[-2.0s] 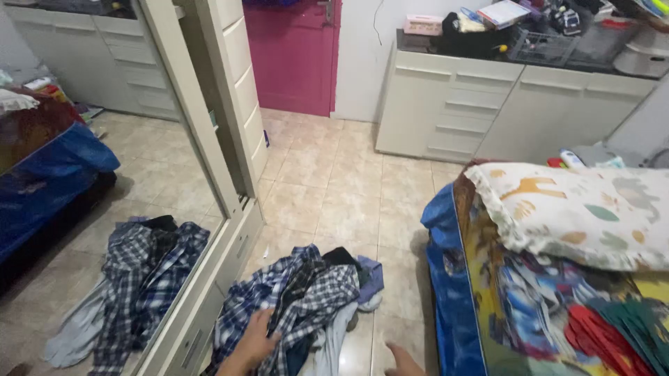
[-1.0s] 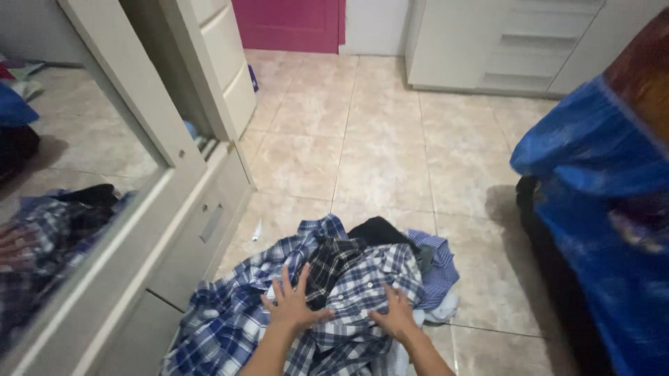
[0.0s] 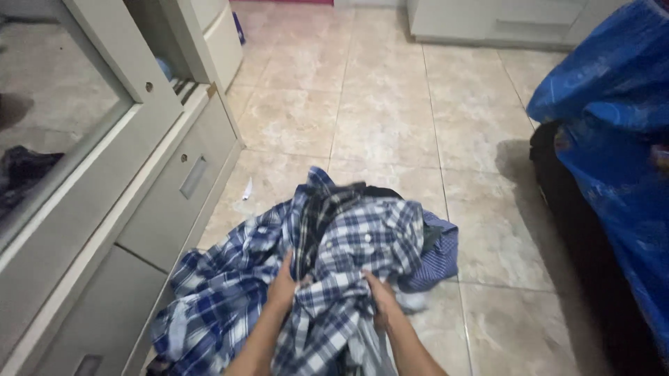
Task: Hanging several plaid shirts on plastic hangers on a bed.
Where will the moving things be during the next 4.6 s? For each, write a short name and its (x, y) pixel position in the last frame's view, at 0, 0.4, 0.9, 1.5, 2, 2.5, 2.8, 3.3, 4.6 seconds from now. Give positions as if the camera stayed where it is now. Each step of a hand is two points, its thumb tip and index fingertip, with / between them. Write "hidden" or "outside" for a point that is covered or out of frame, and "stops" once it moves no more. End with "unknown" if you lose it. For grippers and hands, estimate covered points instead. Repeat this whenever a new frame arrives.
pile of shirts: (340, 266) (380, 269) hidden hidden hidden hidden hidden hidden hidden
blue and white plaid shirt: (225, 287) (250, 288) (300, 175) (496, 42) (573, 111) (570, 96) (570, 81) outside outside
black plaid shirt: (316, 219) (346, 178) hidden hidden hidden hidden hidden hidden hidden
left hand: (311, 280)/(287, 249) (321, 275)/(290, 230) (429, 257)/(377, 178) outside outside outside outside outside unknown
right hand: (363, 271)/(356, 281) (405, 271)/(395, 275) outside/(624, 256) unknown

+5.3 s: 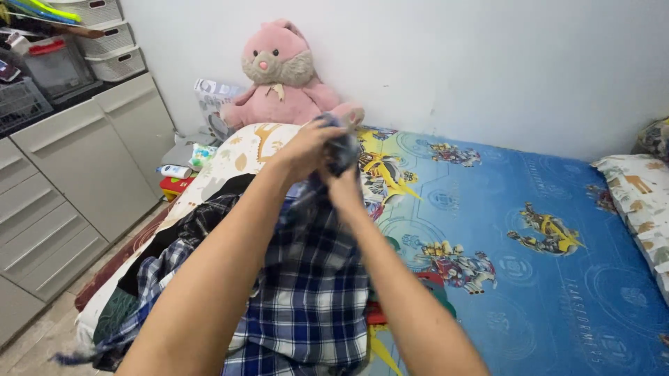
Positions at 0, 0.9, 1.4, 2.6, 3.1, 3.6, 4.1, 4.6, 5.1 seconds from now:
blue and white plaid shirt: (308, 266) (329, 258) (315, 256) (330, 290) (327, 290) (325, 287) (326, 268) (321, 269) (319, 264)
green plastic hanger: hidden hidden hidden hidden hidden hidden hidden (384, 273) (410, 197)
left hand: (339, 126)/(340, 131) (344, 159)/(342, 147) (314, 136)/(300, 128) (341, 200)/(336, 199) (338, 192)/(335, 192) (328, 216)/(317, 216) (308, 191)/(308, 195) (292, 222)/(282, 215) (290, 188)/(280, 190)
right hand: (319, 164)/(336, 149) (359, 192)/(380, 188) (319, 200)/(329, 207) (348, 206)/(347, 201) (344, 196)/(345, 190) (336, 211)/(339, 200) (392, 231)/(390, 230) (396, 291)/(401, 274) (434, 205)/(440, 197)

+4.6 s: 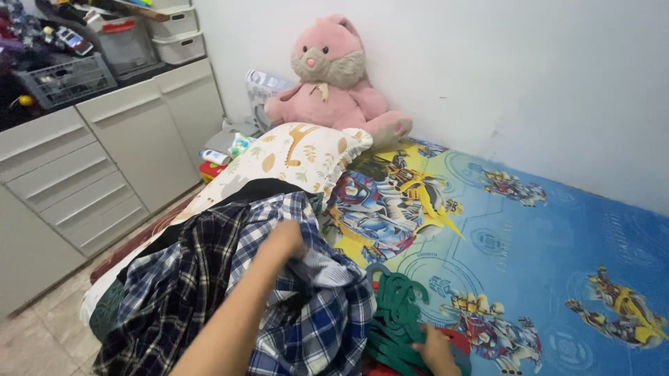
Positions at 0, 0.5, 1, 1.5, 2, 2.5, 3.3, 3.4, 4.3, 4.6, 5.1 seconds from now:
blue and white plaid shirt: (324, 308) (320, 306) (323, 305) (319, 305) (317, 320) (328, 285) (314, 288) (313, 288) (310, 288) (309, 291) (291, 291)
green plastic hanger: (402, 319) (447, 243) (392, 214) (387, 215) (428, 231) (444, 233) (410, 234) (409, 234) (396, 219) (385, 220) (358, 207)
left hand: (301, 247)/(293, 235) (301, 211)/(291, 210) (330, 176)/(319, 168) (334, 185)/(328, 174) (354, 198)/(356, 166) (312, 159)/(305, 157) (302, 196)/(301, 196) (301, 203)/(301, 200) (309, 208)/(310, 196) (303, 222)/(302, 207) (261, 204)/(266, 195)
right hand: (412, 345)/(422, 325) (477, 259)/(487, 251) (412, 225)/(418, 209) (401, 227)/(406, 213) (450, 244)/(453, 226) (468, 247)/(468, 231) (430, 255)/(429, 240) (431, 255)/(428, 238) (422, 234)/(426, 214) (421, 229)/(423, 208) (415, 275)/(405, 265)

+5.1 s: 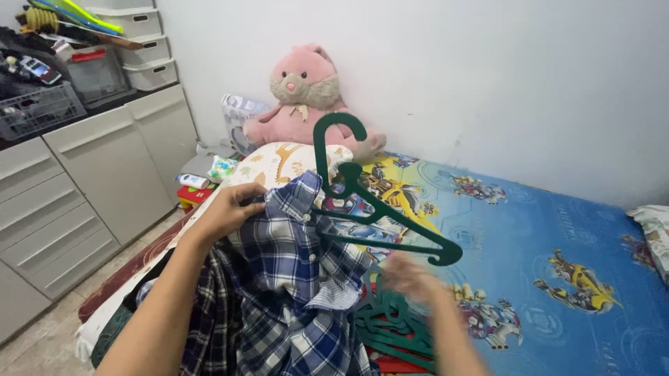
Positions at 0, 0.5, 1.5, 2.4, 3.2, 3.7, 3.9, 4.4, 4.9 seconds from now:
blue and white plaid shirt: (298, 282) (320, 287) (324, 261) (324, 291) (321, 293) (323, 286) (329, 280) (318, 299) (326, 301)
green plastic hanger: (350, 204) (352, 209) (409, 155) (355, 200) (337, 198) (345, 187) (360, 184) (327, 215) (351, 210)
left hand: (266, 207)/(270, 199) (264, 213)/(264, 198) (238, 140)/(233, 148) (310, 200)/(309, 194) (299, 219)/(293, 199) (299, 219)/(300, 195) (273, 217)/(265, 205) (308, 204)/(290, 200) (288, 206)/(295, 215)
right hand: (399, 263)/(390, 256) (424, 231)/(410, 230) (493, 176)/(477, 177) (416, 224)/(404, 223) (402, 215)/(395, 204) (386, 225)/(384, 212) (405, 207)/(411, 193) (383, 232)/(379, 220) (398, 226)/(400, 215)

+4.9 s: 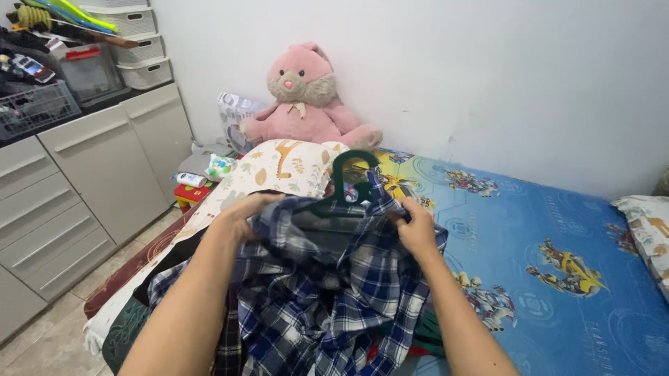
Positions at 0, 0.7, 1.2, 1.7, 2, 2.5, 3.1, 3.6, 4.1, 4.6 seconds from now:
blue and white plaid shirt: (324, 287) (322, 290) (316, 291) (315, 281) (304, 287) (262, 288) (260, 295) (259, 292) (259, 281) (263, 288)
green plastic hanger: (347, 198) (351, 205) (334, 202) (335, 183) (311, 196) (277, 207) stops
left hand: (285, 197)/(292, 205) (320, 214)/(321, 206) (292, 207)/(297, 197) (305, 192)/(301, 181) (288, 203)/(282, 193) (273, 255)/(264, 250) (285, 279)/(281, 277) (298, 255)/(296, 253) (301, 240)/(299, 238) (298, 244)/(291, 243)
right hand: (391, 213)/(393, 203) (362, 218)/(379, 187) (417, 217)/(404, 215) (378, 210)/(386, 197) (352, 210)/(363, 186) (331, 257)/(329, 257) (295, 277)/(298, 269) (301, 257)/(305, 248) (308, 243)/(308, 238) (298, 242)/(301, 237)

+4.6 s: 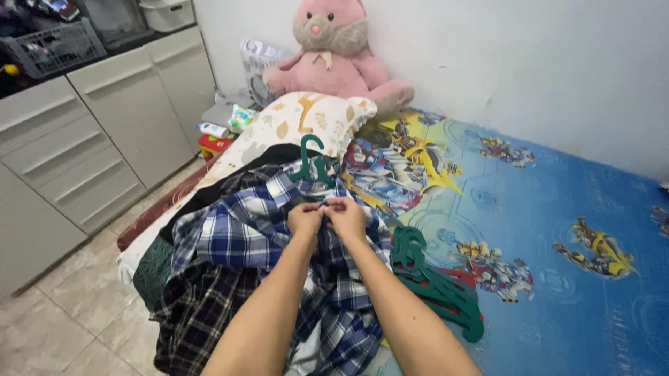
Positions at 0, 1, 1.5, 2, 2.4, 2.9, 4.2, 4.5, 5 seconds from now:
blue and white plaid shirt: (287, 251) (298, 254) (323, 227) (376, 202) (454, 179) (541, 181) (447, 263) stops
black plaid shirt: (206, 308) (206, 308) (206, 308) (206, 308) (206, 308) (206, 308) (269, 215) (320, 181) (341, 197)
green plastic hanger: (311, 169) (311, 169) (368, 117) (442, 40) outside hidden (453, 189) stops
left hand: (324, 210)/(317, 209) (272, 184)/(253, 166) (303, 139)/(297, 132) (325, 73)/(305, 47) (377, 219)/(372, 208) (397, 298)/(398, 300) (273, 193)/(250, 185) (329, 175)/(321, 169) (337, 121)/(324, 109)
right hand: (325, 208)/(328, 203) (337, 215)/(337, 207) (385, 147)/(424, 134) (479, 109)/(487, 112) (596, 55)/(608, 51) unknown

